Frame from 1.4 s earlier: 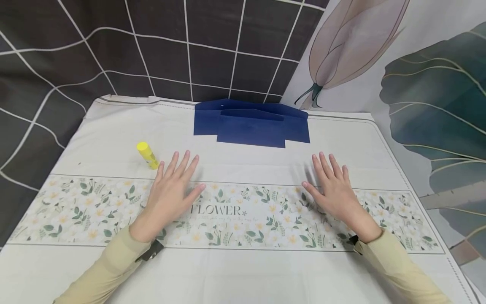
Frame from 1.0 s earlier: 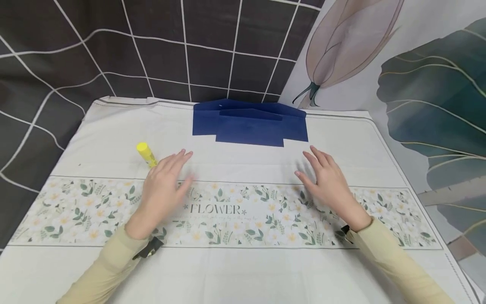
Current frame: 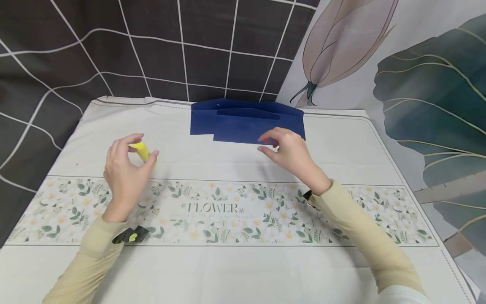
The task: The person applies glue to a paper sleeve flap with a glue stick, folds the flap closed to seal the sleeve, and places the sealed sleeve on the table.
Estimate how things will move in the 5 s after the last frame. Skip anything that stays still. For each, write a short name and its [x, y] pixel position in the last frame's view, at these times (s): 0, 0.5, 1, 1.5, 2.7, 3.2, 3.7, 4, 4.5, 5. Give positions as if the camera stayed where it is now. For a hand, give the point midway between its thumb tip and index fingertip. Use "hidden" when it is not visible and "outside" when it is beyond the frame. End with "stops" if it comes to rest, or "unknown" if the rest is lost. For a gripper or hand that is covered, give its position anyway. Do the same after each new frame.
yellow glue stick: [144, 155] [144, 155] [147, 157] [156, 154] [200, 165] [205, 167] stops
yellow glue stick cap: [140, 146] [140, 146] [140, 147] [156, 140] [219, 157] [224, 160] [227, 161] stops
left hand: [149, 143] [141, 144] [145, 154] [157, 153] [207, 164] [211, 166] stops
right hand: [262, 145] [244, 142] [237, 150] [235, 151] [221, 159] [224, 164] [226, 165] [227, 165] stops

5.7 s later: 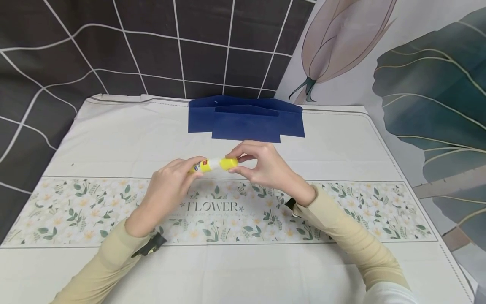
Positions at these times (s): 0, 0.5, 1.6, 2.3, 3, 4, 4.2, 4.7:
yellow glue stick: [203, 166] [205, 166] [208, 163] [213, 162] [215, 162] [249, 153] [253, 152] [255, 141]
yellow glue stick cap: [229, 163] [232, 164] [263, 147] [320, 156] [320, 169] stops
left hand: [207, 167] [207, 166] [211, 162] [217, 161] [219, 161] [253, 152] [256, 150] [258, 141]
right hand: [232, 166] [233, 166] [265, 148] [323, 156] [323, 173] [259, 158] [261, 154] [266, 147]

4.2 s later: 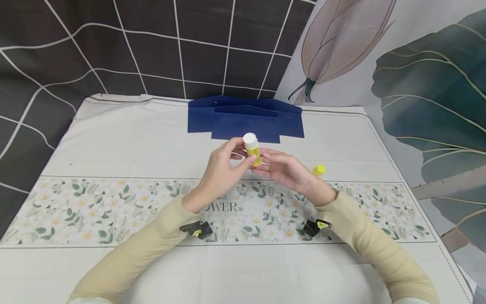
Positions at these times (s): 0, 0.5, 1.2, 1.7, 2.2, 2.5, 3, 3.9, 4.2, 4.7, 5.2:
yellow glue stick: [253, 152] [255, 141] [262, 140] [262, 140] [260, 147] [257, 147] [256, 145] [256, 147] [254, 149] [253, 146] [254, 149]
left hand: [256, 150] [258, 141] [265, 141] [264, 142] [262, 146] [259, 148] stops
right hand: [261, 154] [266, 147] [284, 150] [280, 150] [277, 155] [276, 153] [275, 152] stops

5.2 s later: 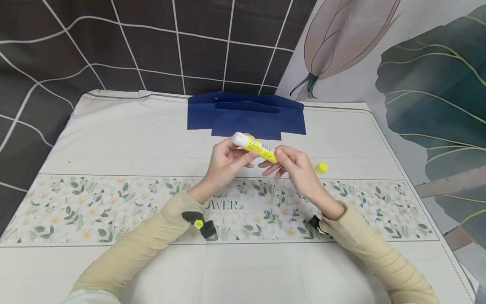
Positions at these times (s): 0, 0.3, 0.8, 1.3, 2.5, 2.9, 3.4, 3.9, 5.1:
yellow glue stick: [255, 148] [258, 145] [265, 141] [274, 141] [276, 152] [272, 155] [272, 157] [271, 157] [292, 161]
blue paper sleeve: [247, 121] [247, 121] [247, 121] [247, 121] [247, 121] [248, 119] [248, 120] [246, 119] [252, 159]
left hand: [257, 147] [260, 146] [267, 140] [257, 138] [218, 102] [218, 106] [217, 106] [215, 104] [217, 133]
right hand: [273, 153] [275, 149] [280, 144] [288, 144] [290, 154] [286, 157] [286, 159] [285, 158] [305, 158]

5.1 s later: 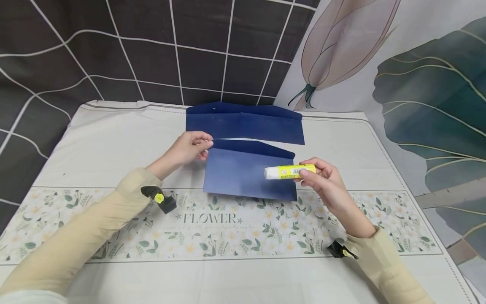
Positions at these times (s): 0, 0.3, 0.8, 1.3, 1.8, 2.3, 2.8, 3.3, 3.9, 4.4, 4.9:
yellow glue stick: [290, 172] [291, 176] [285, 181] [283, 181] [273, 177] [262, 181] [261, 184] [269, 191] [262, 178] stops
blue paper sleeve: [251, 171] [251, 185] [251, 200] stops
left hand: [215, 143] [214, 160] [213, 177] [212, 172] [242, 222] [240, 236] unknown
right hand: [304, 169] [305, 173] [298, 177] [293, 177] [277, 175] [264, 184] [263, 189] [276, 198] [264, 176] [260, 178] [260, 177]

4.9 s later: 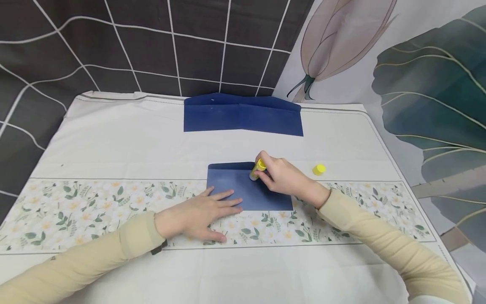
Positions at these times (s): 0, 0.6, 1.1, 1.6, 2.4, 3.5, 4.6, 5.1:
yellow glue stick: [257, 170] [272, 170] [283, 171] [285, 172] [263, 171] [229, 169] [214, 170] [230, 171]
right hand: [258, 169] [273, 168] [285, 169] [286, 171] [262, 170] [227, 169] [213, 171] [229, 171]

